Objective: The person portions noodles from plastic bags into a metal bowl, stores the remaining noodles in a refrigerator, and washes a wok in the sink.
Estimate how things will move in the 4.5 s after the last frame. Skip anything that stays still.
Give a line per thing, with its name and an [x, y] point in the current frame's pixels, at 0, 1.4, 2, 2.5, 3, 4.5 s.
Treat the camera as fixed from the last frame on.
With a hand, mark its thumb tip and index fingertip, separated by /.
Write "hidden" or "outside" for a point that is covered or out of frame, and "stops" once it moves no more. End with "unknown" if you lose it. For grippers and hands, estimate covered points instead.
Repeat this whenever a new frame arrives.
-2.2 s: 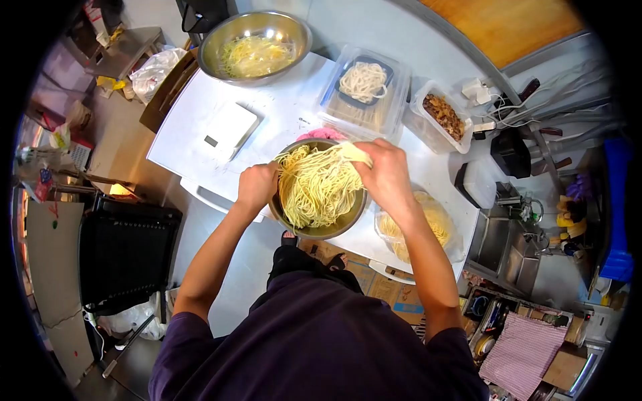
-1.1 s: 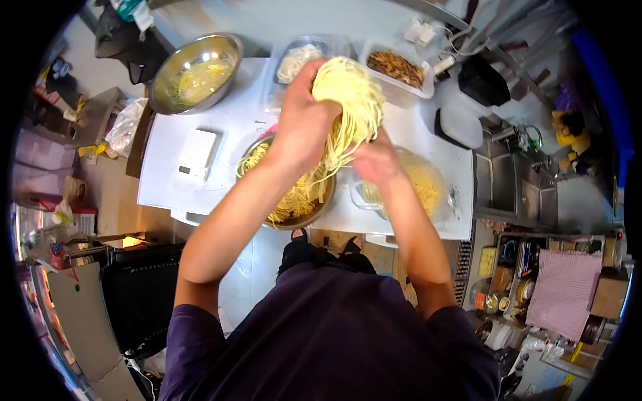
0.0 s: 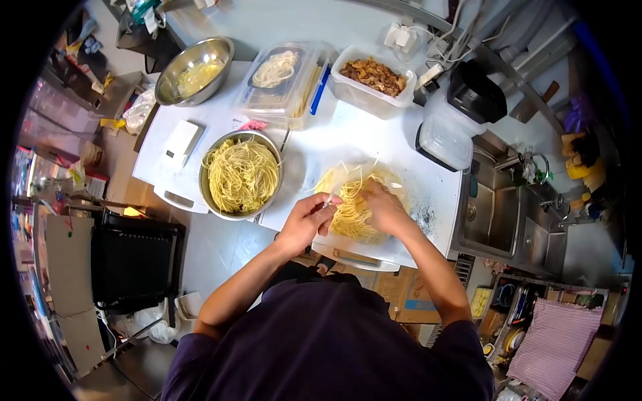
clear plastic bag of noodles: [359, 203] [362, 200] [371, 200] [375, 202] [375, 199] [369, 187]
left hand: [332, 204]/[339, 200] [320, 181]/[333, 173] [329, 180]/[340, 171] [340, 161]/[349, 156] [340, 165]/[351, 158] [376, 180]/[383, 169]
right hand: [374, 208]/[364, 188] [352, 176]/[353, 166] [366, 209]/[361, 191] [438, 234]/[441, 230] [455, 210]/[456, 219] [410, 184]/[408, 169]

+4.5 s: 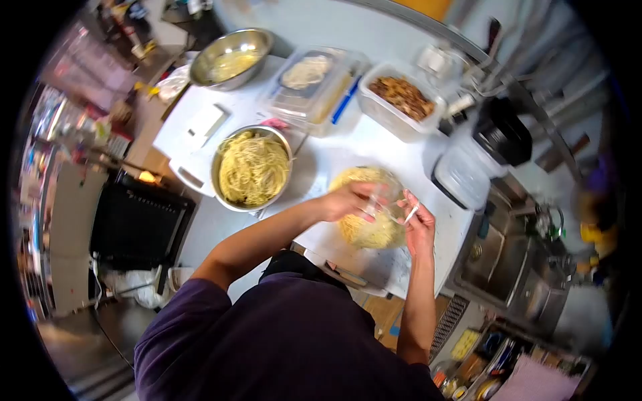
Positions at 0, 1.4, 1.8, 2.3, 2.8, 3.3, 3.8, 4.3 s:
clear plastic bag of noodles: [369, 209] [353, 206] [353, 206] [376, 210] [389, 217] [306, 294] [105, 367] [112, 398]
left hand: [374, 205]/[386, 194] [200, 234]/[204, 232] [215, 197]/[220, 197] [336, 196]/[332, 186] [365, 192]/[370, 188] [301, 271]/[318, 267] [87, 369]/[90, 363] [100, 387]/[102, 385]
right hand: [411, 215]/[412, 199] [271, 156]/[280, 156] [318, 167]/[319, 164] [411, 269]/[410, 269] [413, 267]/[412, 266] [384, 281]/[394, 268] [140, 293]/[142, 281] [105, 333]/[104, 332]

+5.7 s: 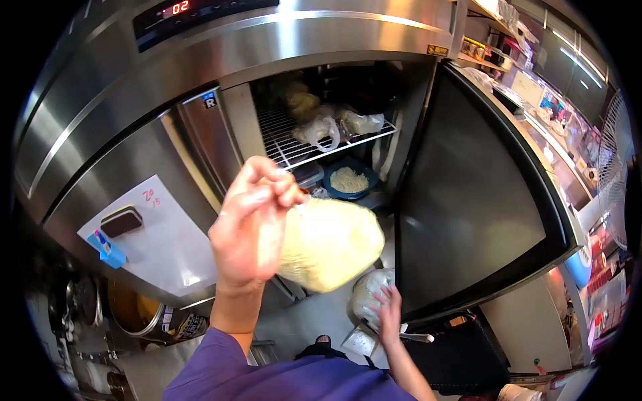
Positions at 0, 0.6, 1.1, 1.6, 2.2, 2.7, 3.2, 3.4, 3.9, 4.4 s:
metal bowl of yellow noodles: hidden hidden hidden hidden hidden hidden hidden outside [147, 388] [147, 388]
clear plastic bag of noodles: [326, 244] [293, 129] [280, 127] [260, 249] hidden hidden hidden hidden hidden hidden
stainless steel refrigerator door: [480, 195] [480, 195] [480, 195] [386, 224] hidden hidden hidden hidden hidden hidden
left hand: [270, 200]/[281, 181] [364, 103]/[358, 79] [299, 297]/[298, 289] outside unknown
right hand: [380, 311]/[387, 288] [333, 102]/[335, 104] [274, 139]/[292, 126] [415, 299]/[394, 289] outside unknown

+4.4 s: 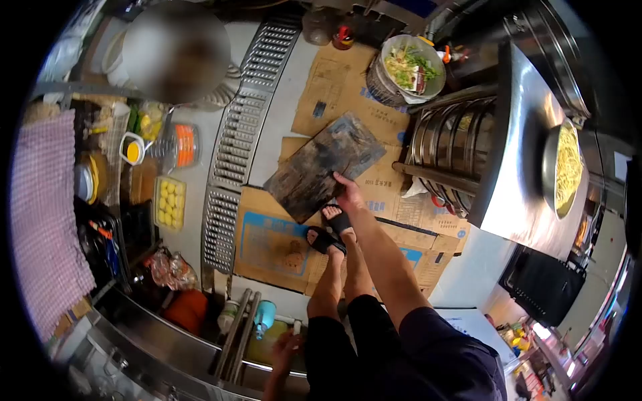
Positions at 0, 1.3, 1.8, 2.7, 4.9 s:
wooden stool: [324, 167] [434, 256] stops
left hand: [295, 340]/[294, 332] [326, 340]/[326, 329] [192, 163]/[203, 130] unknown
right hand: [337, 172]/[332, 172] [447, 281]/[439, 278] [442, 240]/[436, 240] outside unknown

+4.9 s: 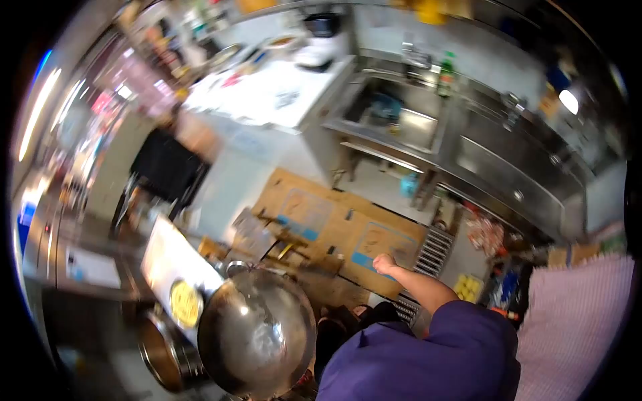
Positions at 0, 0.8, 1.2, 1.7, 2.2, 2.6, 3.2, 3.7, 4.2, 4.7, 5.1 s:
large black wok: hidden [486, 124] [503, 135] [503, 132] [503, 133] [503, 130] [519, 125] [521, 127] [515, 118] [505, 115] [504, 113]

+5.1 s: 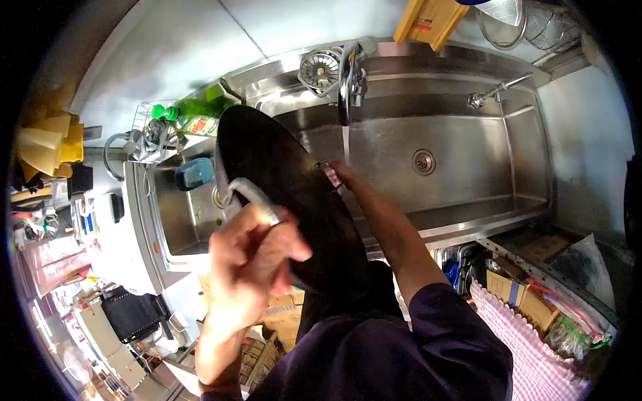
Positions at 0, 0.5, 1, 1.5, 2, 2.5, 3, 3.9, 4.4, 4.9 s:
large black wok: [293, 198] [310, 205] [309, 207] [308, 212] [313, 216] [305, 229] [303, 248] [320, 216] [317, 219] [319, 222]
left hand: [280, 226]/[287, 231] [238, 265]/[247, 277] [249, 268]/[254, 276] [247, 274]/[253, 284] [254, 277]/[261, 286] [255, 279]/[263, 285] [256, 278]/[263, 290] [254, 273]/[264, 276] [251, 283]/[264, 285] [254, 288]/[265, 289]
right hand: [330, 159]/[326, 162] [371, 119]/[372, 122] [350, 115]/[345, 97] [349, 111]/[351, 107] [350, 106]/[354, 105] [426, 153]/[431, 156] [455, 235]/[461, 226] [436, 190]/[435, 187] [358, 97]/[360, 101] [354, 100]/[361, 97]

